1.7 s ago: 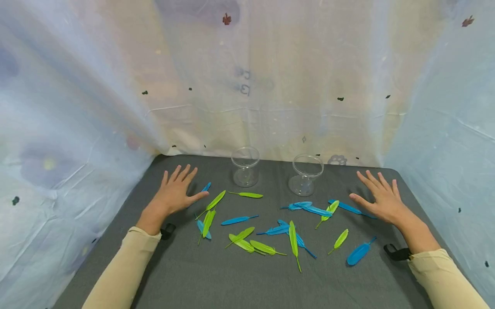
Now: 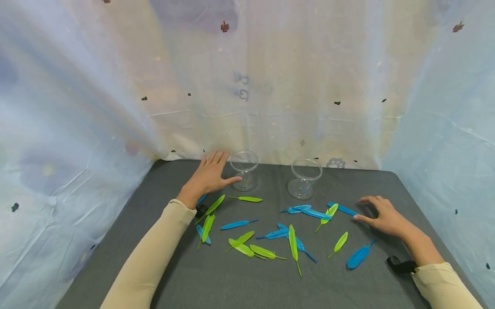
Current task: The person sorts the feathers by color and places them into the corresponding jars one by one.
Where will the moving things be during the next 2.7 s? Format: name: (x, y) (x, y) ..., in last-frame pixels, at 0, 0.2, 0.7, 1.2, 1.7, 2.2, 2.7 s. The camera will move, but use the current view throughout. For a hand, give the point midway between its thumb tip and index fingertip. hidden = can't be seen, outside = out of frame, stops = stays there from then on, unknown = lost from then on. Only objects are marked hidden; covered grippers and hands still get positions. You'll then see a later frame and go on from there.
blue feather: (346, 210) (346, 210) (346, 210) (347, 211) (347, 200) (348, 193) (347, 174)
right hand: (356, 212) (357, 216) (362, 219) (361, 221) (362, 210) (363, 194) (369, 178)

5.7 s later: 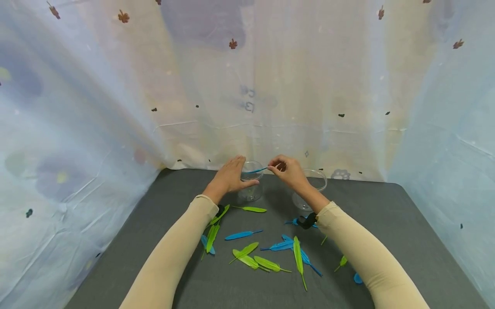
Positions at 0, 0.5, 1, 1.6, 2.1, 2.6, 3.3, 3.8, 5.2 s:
blue feather: (319, 224) (319, 224) (319, 224) (319, 224) (319, 224) hidden hidden hidden (307, 224)
right hand: (266, 167) (269, 167) (282, 171) (295, 191) (302, 214) (303, 221) (303, 221) (303, 224) (297, 217)

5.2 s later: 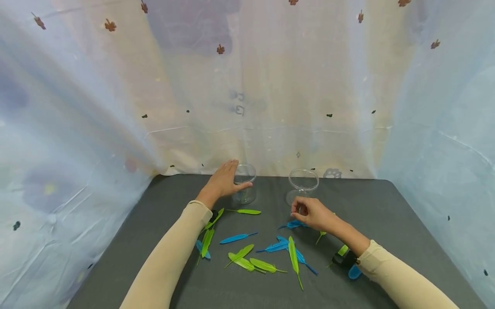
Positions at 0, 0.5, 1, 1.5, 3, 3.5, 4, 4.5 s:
blue feather: (299, 222) (297, 218) (290, 212) (284, 197) (267, 165) (259, 164) (252, 170) (249, 174)
right hand: (290, 217) (286, 210) (281, 204) (279, 191) (273, 160) (266, 159) (257, 163) (253, 167)

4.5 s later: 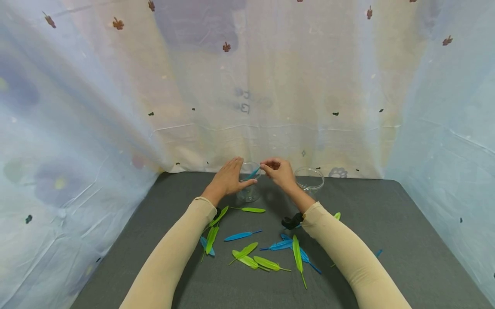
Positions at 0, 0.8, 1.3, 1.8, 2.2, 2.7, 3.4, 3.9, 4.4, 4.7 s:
right hand: (258, 165) (260, 164) (268, 162) (278, 173) (283, 192) (291, 215) (295, 222) (295, 224) (295, 229) (294, 225)

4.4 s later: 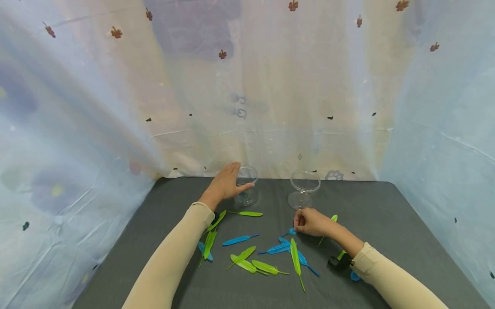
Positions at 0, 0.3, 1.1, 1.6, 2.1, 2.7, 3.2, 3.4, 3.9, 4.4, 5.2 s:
blue feather: hidden hidden (302, 223) (294, 216) (282, 206) (279, 190) (273, 178) (271, 169) (262, 165) (254, 171) (250, 179)
right hand: (292, 231) (291, 227) (283, 206) (281, 200) (281, 193) (279, 183) (278, 171) (277, 165) (270, 161) (262, 164) (253, 170)

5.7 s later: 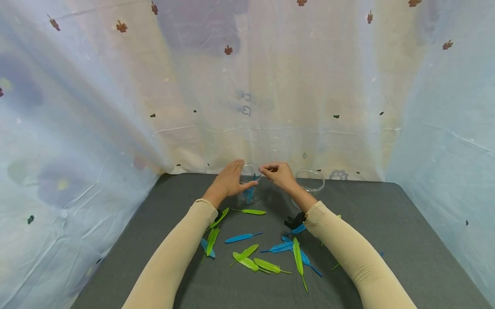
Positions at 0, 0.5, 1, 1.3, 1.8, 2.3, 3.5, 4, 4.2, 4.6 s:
blue feather: (299, 229) (299, 229) (299, 229) (299, 229) (299, 229) (299, 229) hidden hidden hidden (286, 217)
right hand: (257, 170) (263, 167) (275, 171) (278, 180) (283, 202) (285, 227) (282, 232) (275, 216) (274, 213) (277, 205)

